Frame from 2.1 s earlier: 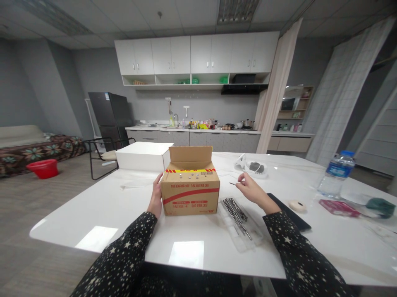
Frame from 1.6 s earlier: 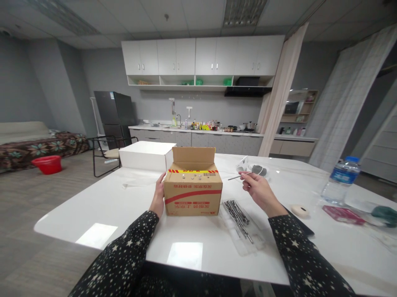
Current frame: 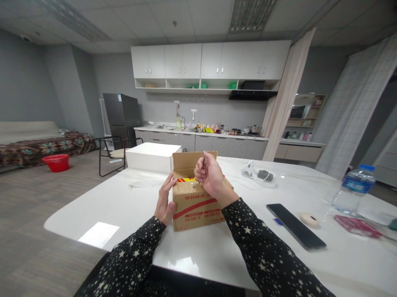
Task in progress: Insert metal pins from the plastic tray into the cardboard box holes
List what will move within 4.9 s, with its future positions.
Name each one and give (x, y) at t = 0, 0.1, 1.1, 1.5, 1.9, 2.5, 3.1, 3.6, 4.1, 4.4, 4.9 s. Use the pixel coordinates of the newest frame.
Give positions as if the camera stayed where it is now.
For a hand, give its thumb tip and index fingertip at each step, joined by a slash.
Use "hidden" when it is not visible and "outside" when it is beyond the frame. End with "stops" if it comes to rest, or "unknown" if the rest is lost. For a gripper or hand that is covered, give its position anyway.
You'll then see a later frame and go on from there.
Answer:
left hand: (172, 202)/(175, 180) (177, 204)/(177, 181) (178, 201)/(179, 185) (179, 201)/(179, 185) (178, 201)/(178, 185) (178, 201)/(178, 185) (178, 201)/(179, 186) (178, 200)/(179, 187) (177, 201)/(178, 185) (174, 180)/(181, 177) (189, 179)/(193, 176)
right hand: (202, 150)/(204, 167) (201, 152)/(202, 168) (199, 157)/(203, 170) (198, 158)/(203, 170) (199, 160)/(202, 171) (198, 161)/(202, 171) (198, 162)/(202, 170) (197, 163)/(201, 170) (201, 160)/(203, 172) stops

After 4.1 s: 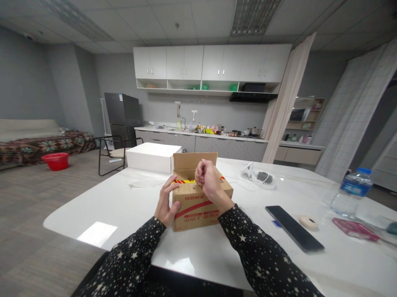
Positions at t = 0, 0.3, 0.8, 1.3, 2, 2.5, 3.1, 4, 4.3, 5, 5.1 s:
left hand: (177, 201)/(178, 186) (174, 181)/(181, 177) (189, 179)/(193, 176) (188, 181)/(191, 178) (187, 181)/(187, 179) (186, 181)/(187, 179) (186, 181)/(186, 180) (185, 181)/(185, 181) stops
right hand: (202, 161)/(203, 173) (205, 161)/(205, 172) (205, 161)/(206, 172) (198, 161)/(201, 170) (198, 161)/(201, 170) (200, 163)/(203, 171) (194, 167)/(197, 176) (197, 168)/(198, 164) (202, 171)/(197, 167) (203, 181)/(198, 175) (203, 182)/(198, 178)

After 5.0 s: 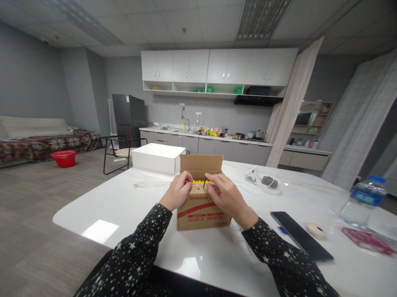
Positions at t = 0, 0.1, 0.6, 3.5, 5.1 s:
left hand: (190, 182)/(190, 184) (190, 182)/(190, 184) (190, 183)/(190, 184) (180, 184)/(182, 185) (180, 185)/(182, 186)
right hand: (209, 183)/(203, 177) (208, 184)/(203, 179) (204, 189)/(205, 194) (241, 215)/(236, 214) (242, 221)/(233, 214)

